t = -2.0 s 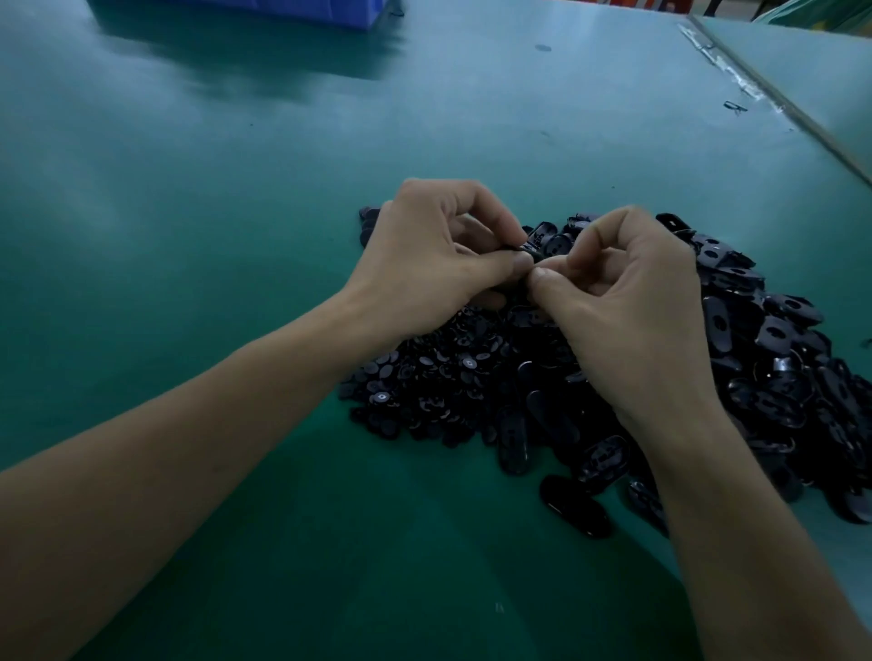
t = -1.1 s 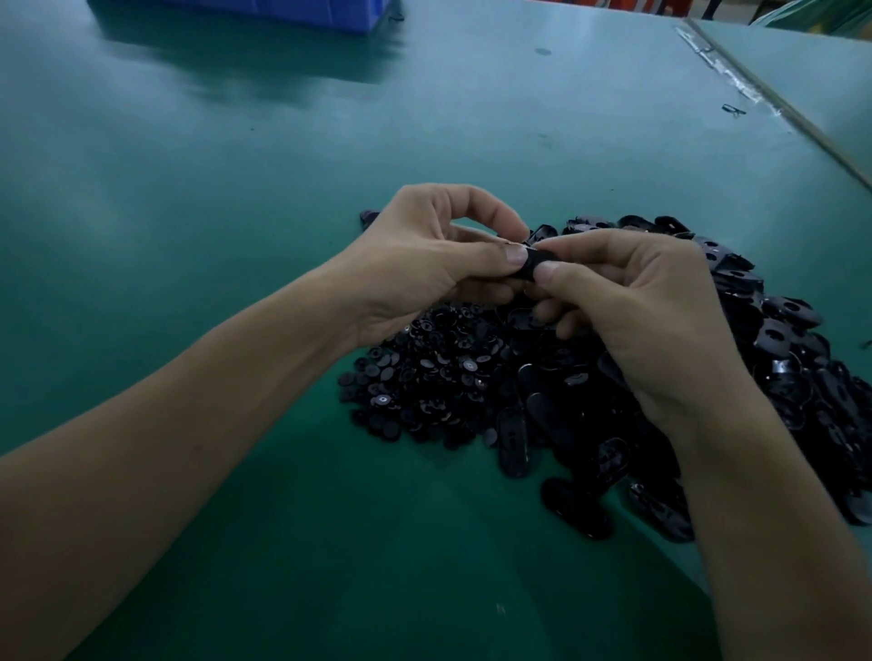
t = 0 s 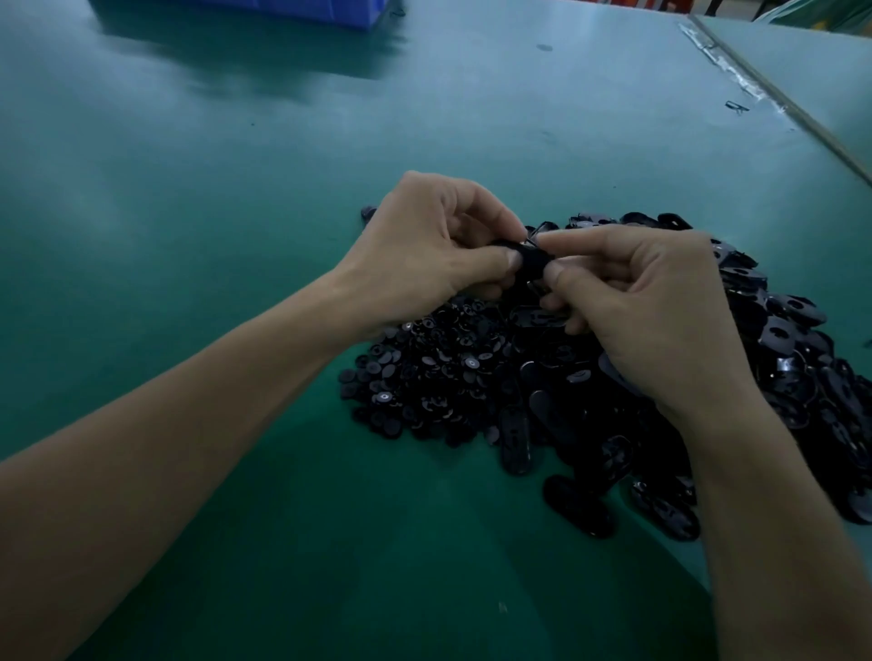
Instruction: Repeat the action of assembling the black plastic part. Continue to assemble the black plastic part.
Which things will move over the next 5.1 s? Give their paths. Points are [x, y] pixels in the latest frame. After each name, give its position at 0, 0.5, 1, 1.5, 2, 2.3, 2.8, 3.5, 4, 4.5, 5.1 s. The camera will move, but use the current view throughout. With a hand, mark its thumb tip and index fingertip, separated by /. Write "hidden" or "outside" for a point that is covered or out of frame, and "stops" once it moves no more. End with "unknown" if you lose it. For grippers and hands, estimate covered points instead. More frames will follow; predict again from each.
black oval plastic shell: [526, 255] [380, 220] hidden hidden hidden hidden hidden hidden hidden hidden [372, 223]
black oval plastic shell: hidden [555, 310] [530, 251] [535, 256] [492, 213] [495, 212] [490, 212] [488, 210] [494, 222] [510, 236] [528, 253]
small black plastic button: hidden hidden hidden hidden hidden hidden hidden [470, 314] [506, 276] [526, 249] hidden
left hand: [506, 263]/[512, 248] [412, 233]/[401, 226] [467, 200]/[462, 217] [512, 245]/[516, 238] [473, 202]/[486, 201] [477, 202]/[489, 200] [469, 203]/[478, 203] [471, 205]/[478, 204] [475, 214]/[483, 211] [492, 236]/[502, 220] [517, 260]/[538, 234]
right hand: [552, 260]/[539, 233] [522, 306]/[526, 292] [540, 263]/[537, 220] [558, 251]/[555, 233] [460, 317]/[469, 302] [442, 322]/[446, 317] [473, 308]/[469, 315] [475, 313]/[462, 314] [502, 283]/[485, 266] [525, 257]/[521, 239] [544, 256]/[587, 253]

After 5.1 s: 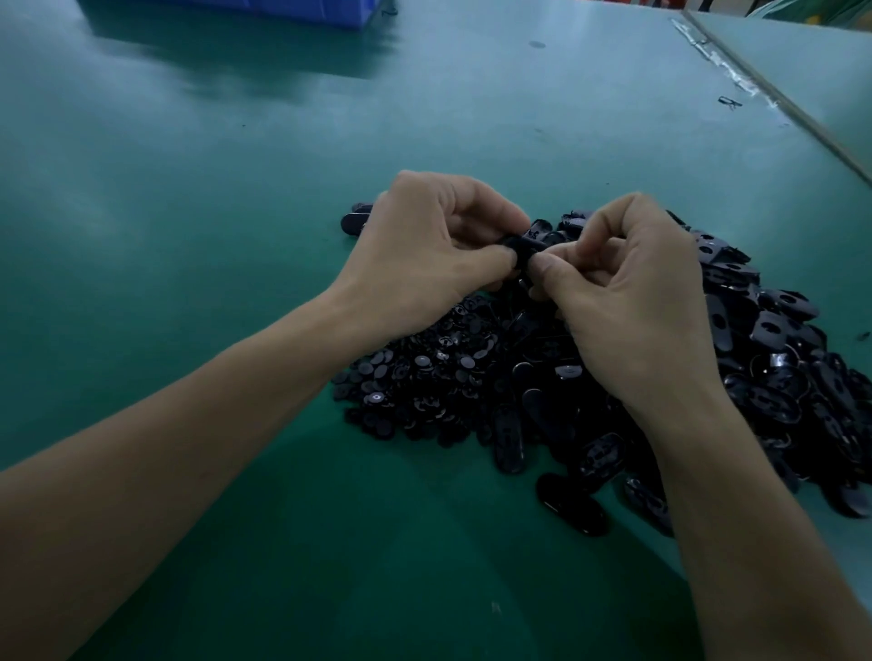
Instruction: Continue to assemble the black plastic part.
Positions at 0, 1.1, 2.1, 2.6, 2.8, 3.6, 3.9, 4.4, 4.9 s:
left hand: [508, 258]/[529, 232] [512, 280]/[539, 254] [510, 262]/[519, 240] [511, 263]/[523, 243] [514, 264]/[527, 237] [508, 268]/[532, 242] [508, 267]/[534, 244] [507, 269]/[537, 251] [512, 263]/[535, 247]
right hand: [535, 254]/[578, 250] [536, 267]/[582, 281] [519, 259]/[517, 250] [528, 253]/[532, 251] [533, 252]/[538, 252] [531, 255]/[555, 266] [535, 256]/[559, 263] [529, 265]/[558, 267] [527, 266]/[554, 262]

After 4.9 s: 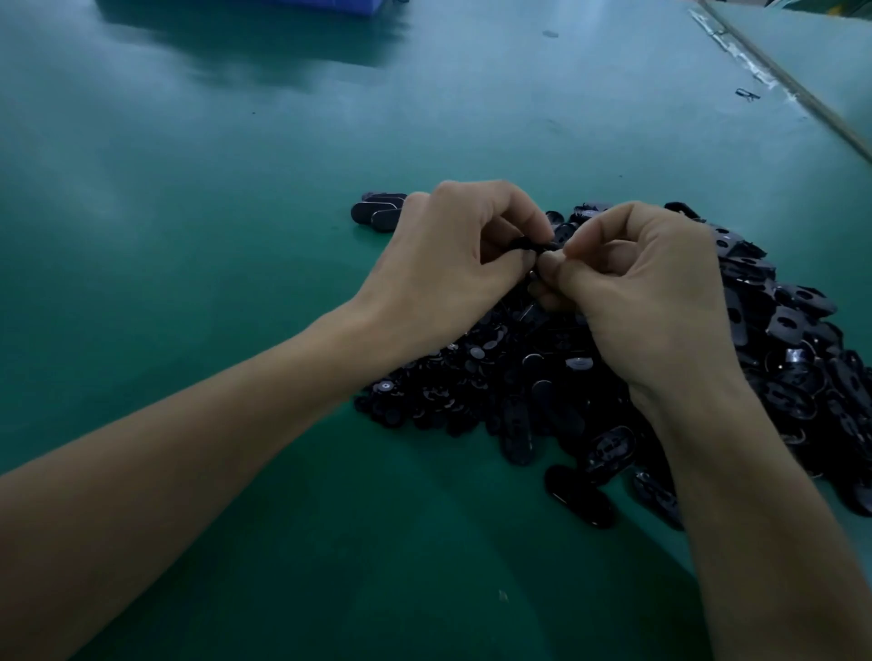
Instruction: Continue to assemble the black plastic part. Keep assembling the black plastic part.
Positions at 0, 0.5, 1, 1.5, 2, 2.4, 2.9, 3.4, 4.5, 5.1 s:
black oval plastic shell: [531, 248] [513, 255] [536, 255] [539, 253] [545, 257] [543, 258] [543, 257] [529, 239] [539, 245] [548, 241]
left hand: [523, 254]/[548, 238] [516, 265]/[533, 252] [524, 270]/[530, 241] [526, 271]/[535, 242] [527, 267]/[537, 245] [526, 268]/[534, 246] [531, 272]/[538, 252] [522, 253]/[520, 228] [529, 266]/[530, 225] [527, 258]/[523, 213]
right hand: [539, 257]/[567, 252] [535, 271]/[544, 263] [550, 247]/[545, 234] [546, 260]/[549, 242] [536, 270]/[542, 246] [538, 265]/[543, 241] [549, 259]/[554, 250] [544, 251]/[542, 219] [555, 239]/[555, 234] [575, 224]/[579, 219]

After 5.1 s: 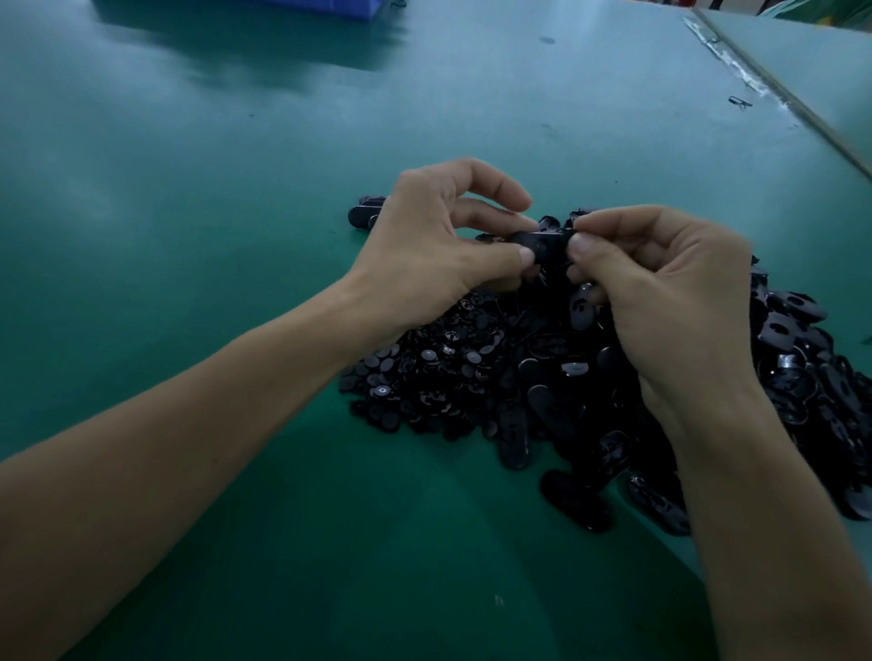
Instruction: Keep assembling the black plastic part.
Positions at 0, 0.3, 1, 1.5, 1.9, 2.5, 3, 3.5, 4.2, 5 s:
black oval plastic shell: [544, 247] [539, 241] [532, 246] [526, 246] [531, 239] [525, 246] [540, 243] [536, 264] [476, 232] [389, 226]
left hand: [523, 264]/[519, 219] [524, 260]/[515, 209] [528, 269]/[530, 209] [524, 264]/[533, 205] [522, 266]/[530, 224] [523, 255]/[524, 229] [522, 255]/[531, 218] [521, 278]/[528, 243] [465, 237]/[465, 217] [398, 213]/[391, 200]
right hand: [571, 230]/[575, 226] [562, 232]/[570, 225] [551, 235]/[552, 226] [541, 242]/[535, 228] [545, 238]/[548, 234] [534, 253]/[532, 218] [546, 246]/[540, 225] [534, 270]/[541, 259] [526, 291]/[528, 254] [521, 300]/[533, 298]

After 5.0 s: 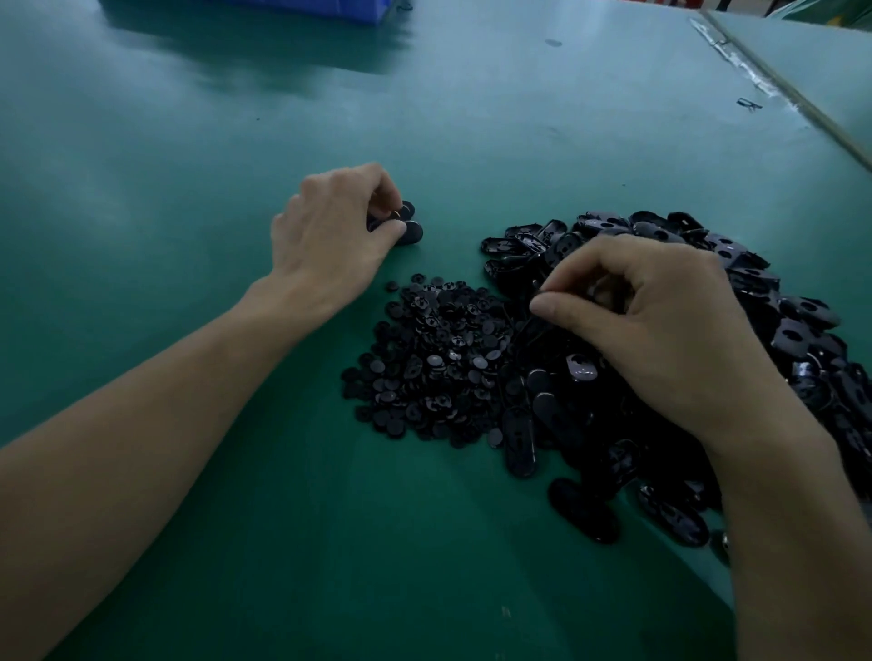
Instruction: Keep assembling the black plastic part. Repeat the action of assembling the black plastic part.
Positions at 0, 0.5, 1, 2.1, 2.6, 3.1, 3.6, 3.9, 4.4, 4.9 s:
black oval plastic shell: [589, 292] [561, 273] [546, 260] [497, 214] [516, 235] [529, 256] [532, 257] [547, 245] [539, 268] [535, 277]
small black plastic button: hidden hidden hidden [487, 345] [524, 284] [566, 255] [575, 252] [577, 243] hidden hidden
left hand: [405, 217]/[397, 204] [542, 253]/[532, 271] [527, 263]/[531, 245] [501, 220]/[508, 185] [510, 250]/[522, 207] [513, 263]/[527, 238] [511, 263]/[524, 242] [529, 250]/[535, 220] [522, 275]/[536, 253] [530, 288]/[537, 263]
right hand: [528, 305]/[540, 303] [527, 274]/[531, 245] [558, 257]/[554, 237] [474, 341]/[489, 341] [523, 284]/[528, 292] [576, 256]/[571, 244] [574, 261]/[580, 245] [578, 247]/[577, 236] [563, 274]/[558, 261] [554, 280]/[547, 268]

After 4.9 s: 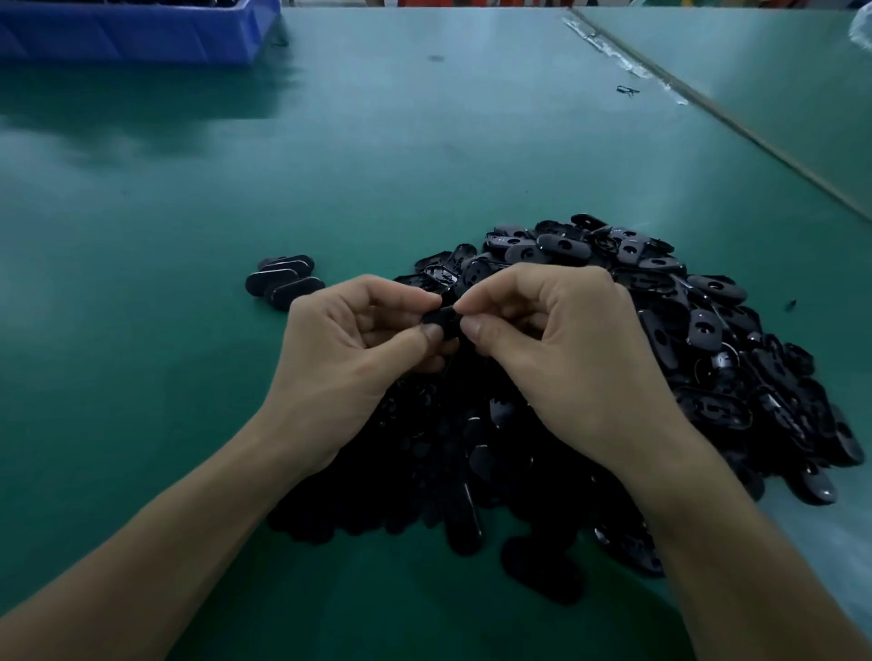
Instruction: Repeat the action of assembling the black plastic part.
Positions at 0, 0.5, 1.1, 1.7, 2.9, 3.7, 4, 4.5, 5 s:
black oval plastic shell: [441, 322] [440, 325] [434, 326] [430, 324] [448, 314] [439, 307] stops
right hand: [463, 320]/[451, 310] [461, 315]/[444, 313] [451, 320]/[446, 315] [454, 330]/[430, 308] [463, 320]/[462, 314] [463, 312]/[451, 292] [467, 301]/[449, 288] [468, 313]/[465, 308] [465, 300]/[452, 297]

